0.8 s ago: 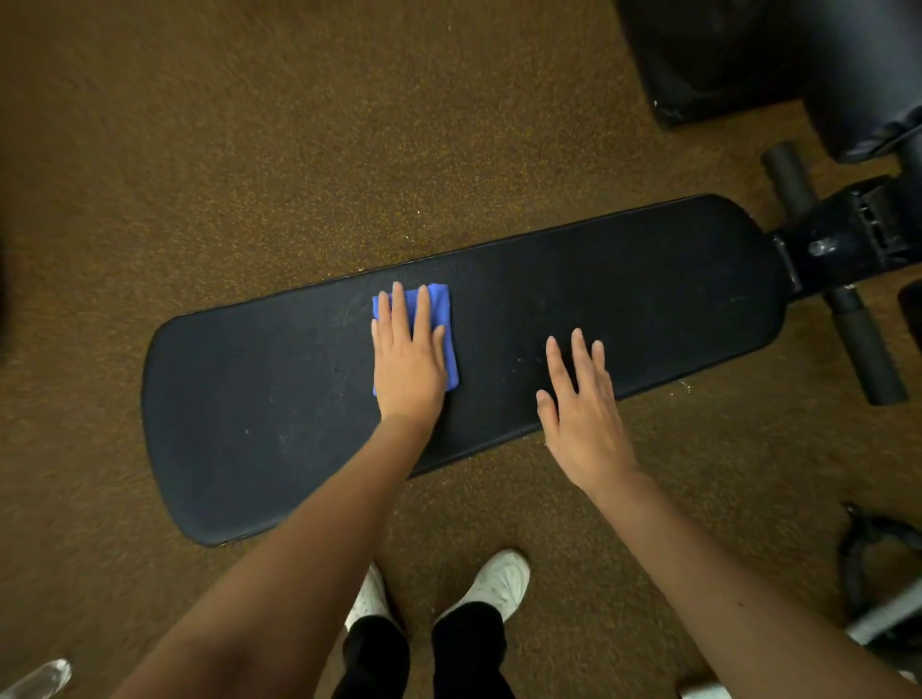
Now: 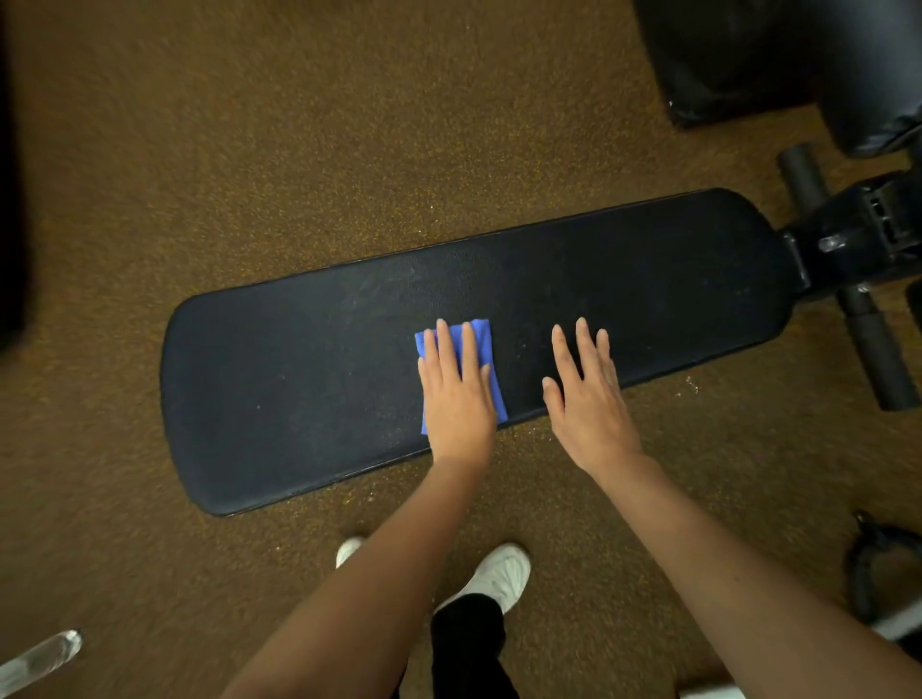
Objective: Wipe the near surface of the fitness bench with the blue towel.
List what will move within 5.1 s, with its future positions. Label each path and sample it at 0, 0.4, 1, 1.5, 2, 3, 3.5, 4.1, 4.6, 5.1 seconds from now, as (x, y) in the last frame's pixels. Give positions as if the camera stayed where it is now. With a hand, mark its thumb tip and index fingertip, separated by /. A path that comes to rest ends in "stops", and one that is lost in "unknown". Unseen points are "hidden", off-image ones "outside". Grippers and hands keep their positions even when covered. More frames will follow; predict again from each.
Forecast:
blue towel: (460, 375) (353, 388) (297, 397) (290, 392) (420, 313) (481, 338) (519, 359) (587, 319) (593, 306) (638, 300)
left hand: (483, 364)/(465, 335) (367, 364)/(339, 345) (304, 373)/(271, 360) (298, 368)/(268, 353) (433, 298)/(417, 270) (463, 262)/(460, 238) (477, 282)/(475, 257) (493, 287)/(489, 260) (517, 280)/(517, 251) (533, 279)/(531, 248)
right hand: (547, 377)/(562, 324) (541, 383)/(554, 330) (532, 384)/(545, 330) (508, 394)/(515, 340) (502, 392)/(512, 339) (437, 369)/(453, 309) (495, 380)/(476, 333) (562, 338)/(556, 288) (568, 321)/(566, 270) (604, 314)/(608, 261)

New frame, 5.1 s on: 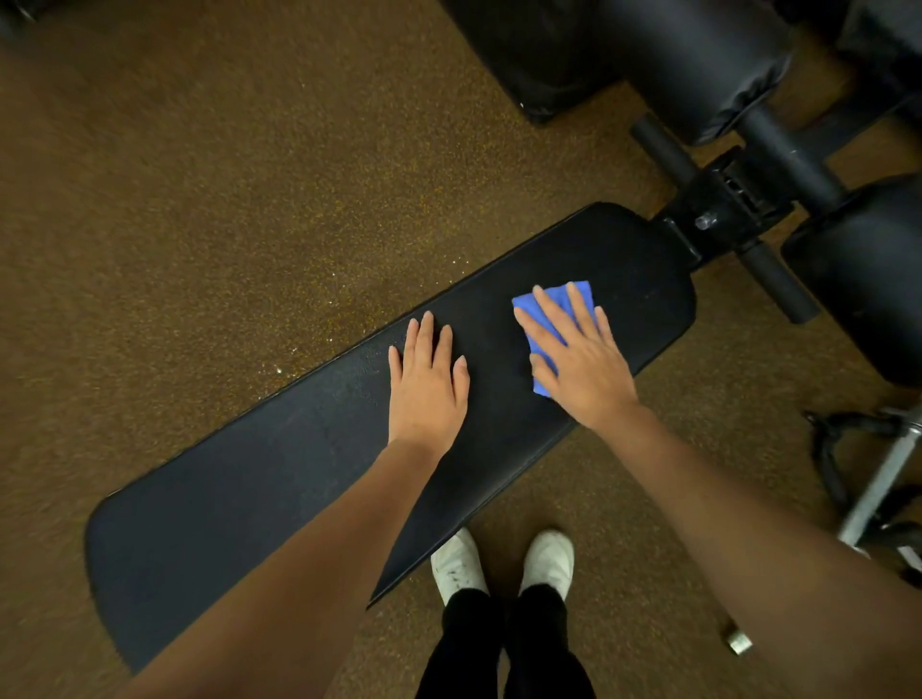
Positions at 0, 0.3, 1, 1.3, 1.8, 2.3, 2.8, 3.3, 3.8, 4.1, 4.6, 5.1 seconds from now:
blue towel: (560, 336) (512, 369) (521, 286) (509, 341) (525, 324) (559, 292) (613, 269) (632, 330) (634, 330) (618, 368) (776, 336) outside
left hand: (456, 355)/(443, 321) (452, 347)/(437, 318) (453, 346)/(427, 311) (454, 338)/(429, 306) (564, 312)/(515, 294) (585, 284)/(557, 252) (633, 264)/(624, 222) (653, 330)/(649, 293) (616, 317)/(611, 279) (603, 360)/(601, 317) (764, 300)/(745, 274) outside
right hand: (535, 358)/(520, 307) (491, 394)/(472, 347) (502, 301)/(480, 257) (487, 362)/(468, 311) (605, 377)/(608, 323) (636, 354)/(652, 299) (652, 361)/(689, 293) (661, 361)/(701, 301) (644, 341)/(697, 300) (632, 382)/(677, 339) (811, 357)/(854, 293) outside

